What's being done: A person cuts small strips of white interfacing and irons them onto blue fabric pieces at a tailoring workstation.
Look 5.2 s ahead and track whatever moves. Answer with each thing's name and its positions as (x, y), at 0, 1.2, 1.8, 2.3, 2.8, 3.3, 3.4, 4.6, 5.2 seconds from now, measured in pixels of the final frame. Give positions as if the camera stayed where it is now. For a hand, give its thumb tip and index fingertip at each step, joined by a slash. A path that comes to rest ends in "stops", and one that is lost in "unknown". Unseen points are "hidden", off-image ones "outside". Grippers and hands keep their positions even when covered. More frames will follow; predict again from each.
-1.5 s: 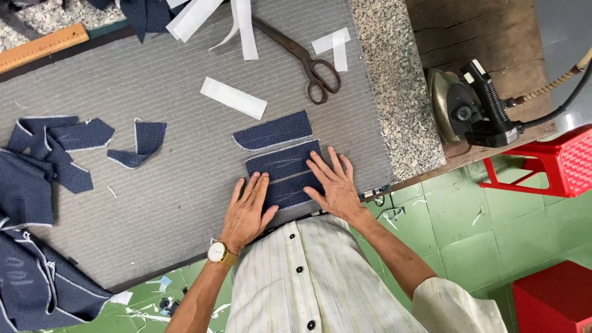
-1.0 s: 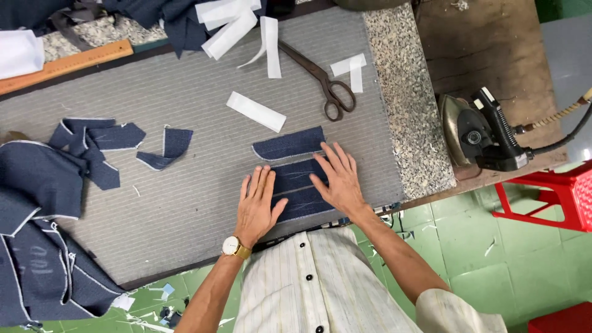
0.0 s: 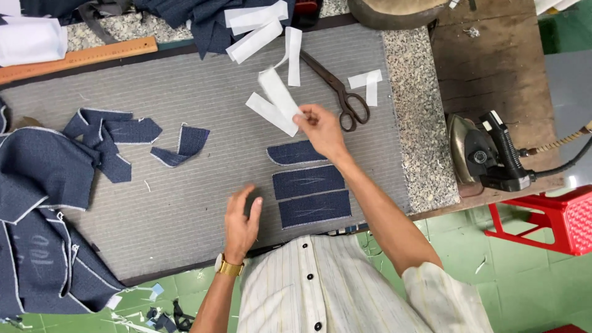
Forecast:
steam iron with black handle: (487, 155) (491, 152) (378, 203) (332, 199) (325, 192) (285, 176) (317, 174) (317, 220) (418, 184)
white interfacing strip: (280, 95) (241, 223) (222, 210) (220, 209) (219, 208) (218, 209) (216, 210) (192, 207) (316, 205)
left hand: (262, 200)/(256, 186) (227, 223)/(229, 219) (214, 186)/(210, 196) (211, 187)/(208, 193) (212, 185)/(209, 192) (210, 187)/(208, 194) (210, 187)/(208, 194) (169, 207)/(172, 208) (306, 210)/(290, 210)
right hand: (294, 120)/(296, 113) (484, 138)/(506, 119) (365, 188)/(384, 183) (318, 182)/(338, 183) (309, 174)/(330, 177) (267, 164)/(292, 164) (300, 153)/(320, 166) (291, 252)/(312, 243) (398, 188)/(413, 184)

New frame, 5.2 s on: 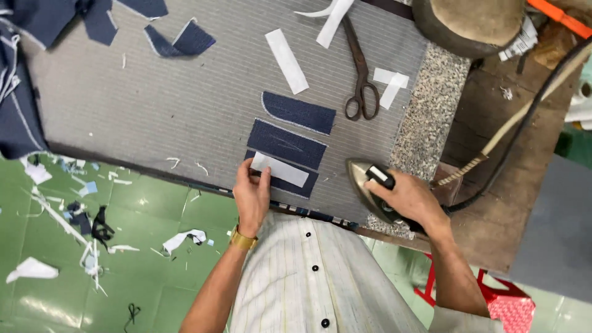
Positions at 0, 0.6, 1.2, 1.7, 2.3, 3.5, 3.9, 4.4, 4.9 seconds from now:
steam iron with black handle: (384, 192) (387, 164) stops
left hand: (267, 169)/(253, 162) (288, 197)/(281, 169) (296, 201)/(289, 172) (294, 200)/(289, 172) stops
right hand: (364, 187)/(380, 193) (369, 154)/(384, 160) (367, 150)/(384, 157) (369, 149)/(385, 154) (370, 150)/(385, 152) (371, 151)/(385, 152) (370, 152)/(385, 154) (369, 154)/(384, 150) (370, 152)/(385, 147)

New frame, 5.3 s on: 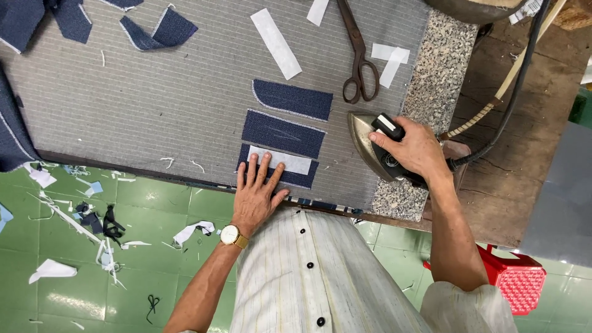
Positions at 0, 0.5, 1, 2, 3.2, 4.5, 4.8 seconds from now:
steam iron with black handle: (386, 148) (386, 147) (385, 147) (385, 147) (357, 174) (315, 163) (278, 158)
left hand: (290, 191)/(285, 164) (291, 193)/(286, 165) (295, 193)/(291, 166) (296, 193)/(292, 165) (295, 193)/(291, 165) (279, 189)/(266, 161) (184, 165)/(167, 150)
right hand: (368, 136)/(383, 130) (368, 136)/(383, 131) (368, 136)/(383, 131) (367, 137)/(383, 131) (336, 181)/(350, 167) (285, 175)/(297, 160) (237, 174)/(252, 155)

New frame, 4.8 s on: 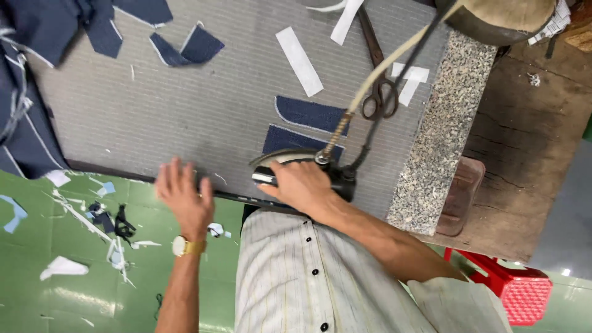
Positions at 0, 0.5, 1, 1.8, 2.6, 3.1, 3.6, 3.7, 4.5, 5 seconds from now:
steam iron with black handle: (302, 176) (284, 175) (344, 190) (322, 180) (334, 187) (391, 206) (391, 203) stops
white interfacing strip: (299, 61) (299, 61) (303, 63) (155, 61) (240, 110) (312, 147) (307, 149) (307, 153) stops
left hand: (208, 178)/(192, 164) (211, 78)/(204, 64) (290, 56)/(299, 35) (156, 80)/(160, 83) (230, 131)/(235, 126) (296, 158)/(308, 151) (325, 182)/(322, 154) (323, 186)/(322, 158) (254, 170)/(236, 148) (283, 182)/(284, 153)
right hand: (263, 190)/(276, 171) (236, 187)/(254, 179) (306, 194)/(321, 193) (271, 193)/(288, 190) (293, 203)/(306, 199) (366, 209)/(376, 213) (366, 207)/(374, 208) stops

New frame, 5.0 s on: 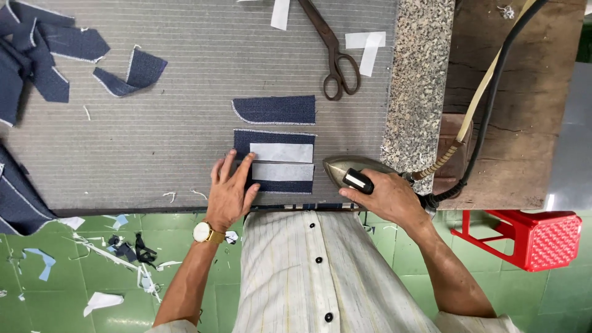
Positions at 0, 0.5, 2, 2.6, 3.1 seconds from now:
steam iron with black handle: (372, 179) (371, 178) (335, 175) (328, 167) (275, 152)
left hand: (259, 184)/(253, 155) (257, 182)/(249, 151) (260, 186)/(251, 155) (257, 186)/(247, 151) (193, 164)/(175, 140)
right hand: (342, 190)/(359, 189) (342, 187)/(360, 188) (296, 184)/(318, 175) (296, 171)/(316, 168) (234, 166)/(256, 153)

